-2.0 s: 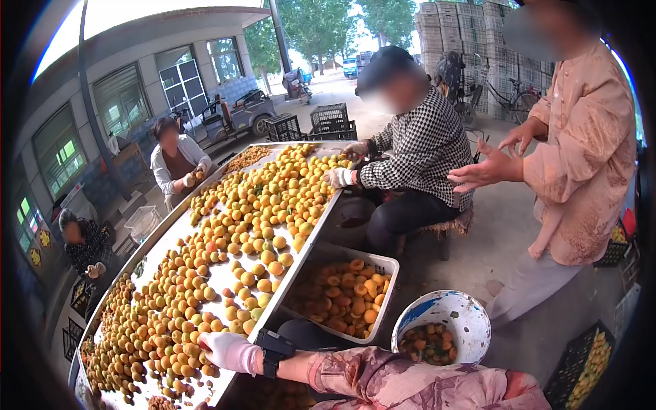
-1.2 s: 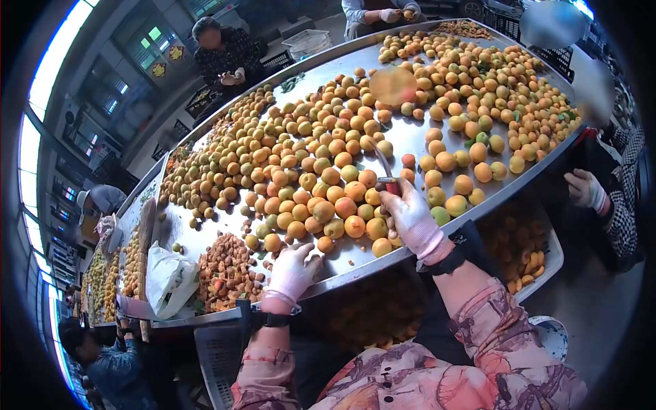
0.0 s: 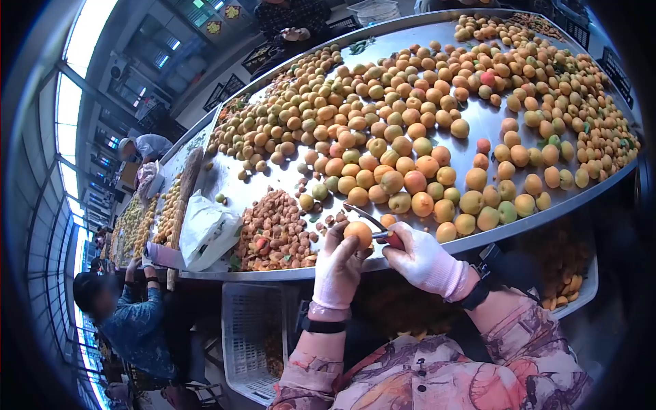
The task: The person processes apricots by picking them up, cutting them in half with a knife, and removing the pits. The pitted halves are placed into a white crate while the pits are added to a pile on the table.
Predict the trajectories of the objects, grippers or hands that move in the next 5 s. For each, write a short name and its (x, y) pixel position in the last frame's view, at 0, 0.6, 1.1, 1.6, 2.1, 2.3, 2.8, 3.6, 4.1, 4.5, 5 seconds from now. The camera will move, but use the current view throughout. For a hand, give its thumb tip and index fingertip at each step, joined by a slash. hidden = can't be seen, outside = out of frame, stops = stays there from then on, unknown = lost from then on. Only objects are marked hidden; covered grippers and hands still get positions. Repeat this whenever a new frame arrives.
curved knife with red handle: (383, 234) (368, 257) (371, 273) (376, 271) (379, 267) (376, 270) (374, 272) (375, 266) (374, 256) (374, 254) (366, 270)
yellow-orange apricot: (358, 235) (349, 281) (351, 293) (358, 286) (362, 290) (354, 284) (354, 283) (367, 286) (363, 271) (345, 264) (351, 267)
left hand: (350, 238)/(350, 221) (347, 277)/(349, 252) (350, 294)/(347, 262) (333, 279)/(353, 260) (354, 283)/(357, 261) (334, 276)/(347, 259) (332, 277)/(347, 258) (349, 283)/(365, 259) (352, 275)/(354, 248) (331, 272)/(338, 243) (354, 275)/(331, 241)
right hand: (386, 252)/(389, 238) (374, 274)/(375, 266) (375, 291)/(381, 282) (380, 286)/(384, 276) (381, 284)/(385, 276) (381, 286)/(384, 278) (380, 287)/(383, 279) (380, 285)/(383, 276) (373, 283)/(377, 287) (373, 281)/(372, 285) (374, 287)/(375, 279)

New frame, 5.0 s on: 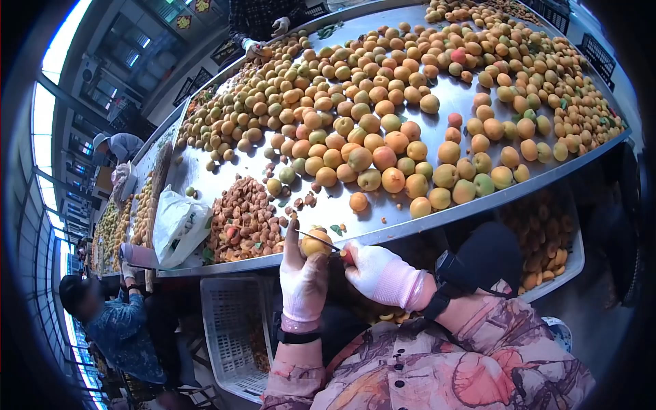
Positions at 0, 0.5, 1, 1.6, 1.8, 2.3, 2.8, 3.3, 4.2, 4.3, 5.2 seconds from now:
curved knife with red handle: (337, 250) (339, 251) (343, 249) (335, 255) (341, 261) (362, 225) (347, 247) (341, 273) (407, 206) (407, 209) (382, 209)
yellow-orange apricot: (316, 244) (314, 244) (324, 240) (307, 237) (263, 234) (349, 246) (350, 262) (345, 282) (375, 275) (377, 274) (361, 262)
left hand: (323, 255)/(297, 222) (325, 258)/(286, 214) (319, 245)/(314, 225) (296, 244)/(311, 229) (246, 242)/(272, 224) (353, 258)/(338, 234) (360, 272)/(346, 249) (331, 264)/(348, 273) (363, 268)/(372, 254) (365, 269)/(373, 254) (362, 262)/(363, 251)
right hand: (347, 267)/(348, 259) (350, 267)/(349, 259) (349, 266)/(350, 258) (351, 266)/(352, 258) (357, 271)/(358, 263) (352, 235)/(353, 241) (343, 258)/(360, 252) (342, 281)/(354, 267) (385, 207)/(386, 229) (382, 209)/(383, 228) (357, 214)/(358, 220)

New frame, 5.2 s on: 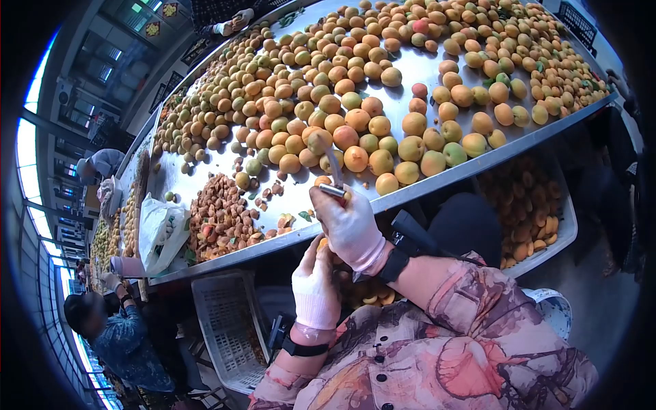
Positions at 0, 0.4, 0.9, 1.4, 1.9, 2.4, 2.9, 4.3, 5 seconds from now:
curved knife with red handle: (335, 190) (349, 175) (352, 169) (361, 175) (320, 195) (330, 196) (356, 181) (286, 257) (305, 186)
yellow-orange apricot: (326, 247) (327, 251) (324, 249) (323, 252) (323, 265) (325, 263) (321, 252) (282, 275) (320, 281)
left hand: (325, 246)/(328, 236) (318, 247)/(320, 232) (319, 246)/(318, 231) (317, 255)/(310, 232) (332, 271)/(312, 243) (298, 245)/(321, 243) (283, 243)/(323, 233) (283, 277)/(288, 258) (326, 285)/(328, 268)
right hand: (309, 198)/(312, 204) (326, 175)/(331, 196) (330, 168)/(337, 189) (338, 171)/(346, 190) (297, 207)/(287, 216) (309, 213)/(298, 210) (330, 187)/(322, 184) (294, 276)/(290, 268) (298, 200)/(296, 190)

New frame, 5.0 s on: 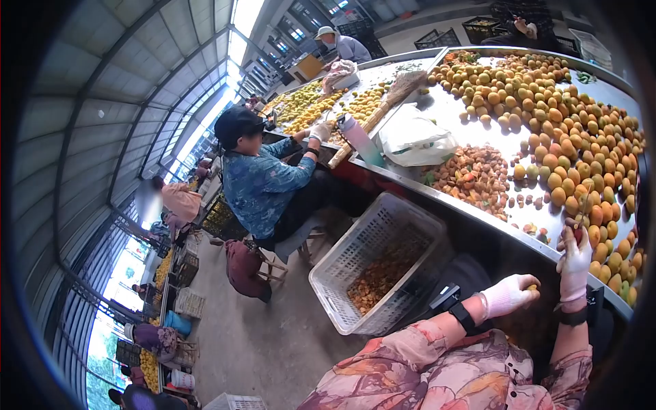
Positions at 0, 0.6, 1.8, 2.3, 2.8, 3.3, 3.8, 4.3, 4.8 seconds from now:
curved knife with red handle: (578, 224) (617, 226) (585, 248) (567, 253) (573, 251) (561, 256) (557, 258) (555, 261) (573, 247)
small deep-orange apricot: (568, 232) (568, 232) (559, 236) (554, 250) (556, 249) (547, 238) (550, 244) (545, 231) (549, 258)
left hand: (537, 295)/(540, 286) (565, 251)/(565, 238) (567, 236)/(569, 227) (562, 245)/(566, 242) (565, 248)/(566, 238) (552, 232)/(554, 228) (563, 240)/(558, 227) (555, 224)/(557, 222) (563, 268)/(563, 245)
right hand: (570, 228)/(569, 221) (615, 230)/(606, 225) (580, 259)/(582, 258) (565, 270)/(569, 264) (562, 275)/(560, 272) (558, 272)/(559, 267) (556, 275)/(559, 268) (555, 276)/(559, 270) (565, 255)/(560, 250)

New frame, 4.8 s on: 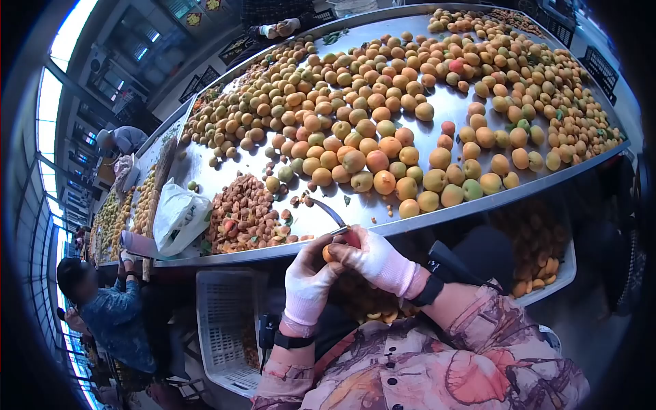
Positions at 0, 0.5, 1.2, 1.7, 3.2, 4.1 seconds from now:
curved knife with red handle: (342, 229) (359, 211) (359, 212) (345, 252) (363, 208) (350, 237)
small deep-orange apricot: (330, 252) (336, 244) (337, 240) hidden hidden hidden
yellow-green apricot: (273, 183) (273, 183) (273, 183) (273, 183) hidden (332, 241)
left hand: (340, 260)/(329, 236) (314, 254)/(323, 233) (303, 225)/(338, 221) (344, 269)/(351, 261) (271, 175)/(272, 169) (334, 244)/(332, 227)
right hand: (333, 247)/(331, 241) (356, 220)/(347, 238) (351, 222)/(344, 232) (347, 268)/(355, 263) (359, 221)/(360, 219) (356, 250)/(357, 239)

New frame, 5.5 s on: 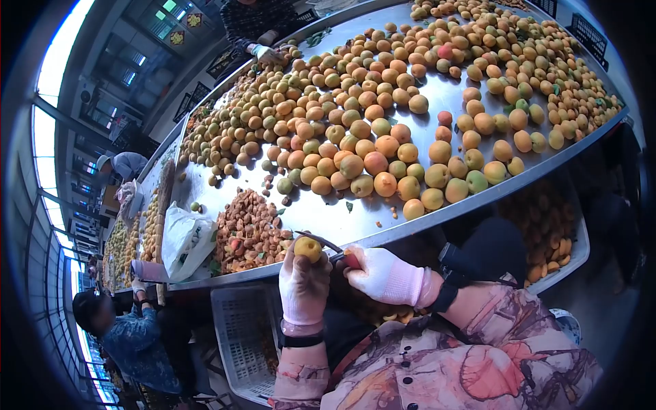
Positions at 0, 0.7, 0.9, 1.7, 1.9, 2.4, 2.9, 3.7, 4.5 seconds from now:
curved knife with red handle: (340, 254) (344, 259) (343, 261) (346, 254) (342, 267) (354, 236) (341, 275) (345, 237) (329, 258)
yellow-green apricot: (308, 250) (317, 257) (313, 260) (327, 247) (278, 242) (335, 264) (335, 287) (332, 283) (334, 299)
left hand: (296, 262)/(303, 237) (331, 268)/(310, 232) (332, 274)/(302, 230) (334, 252)/(325, 232) (264, 250)/(280, 228) (336, 265)/(336, 255) (330, 266)/(349, 268) (307, 277)/(321, 262) (307, 277)/(320, 270)
right hand: (348, 270)/(342, 261) (359, 274)/(354, 266) (359, 275)/(356, 269) (354, 271)/(355, 261) (358, 276)/(359, 271) (347, 245)/(350, 246) (334, 285)/(344, 280) (350, 258)/(343, 262) (323, 280)/(323, 277)

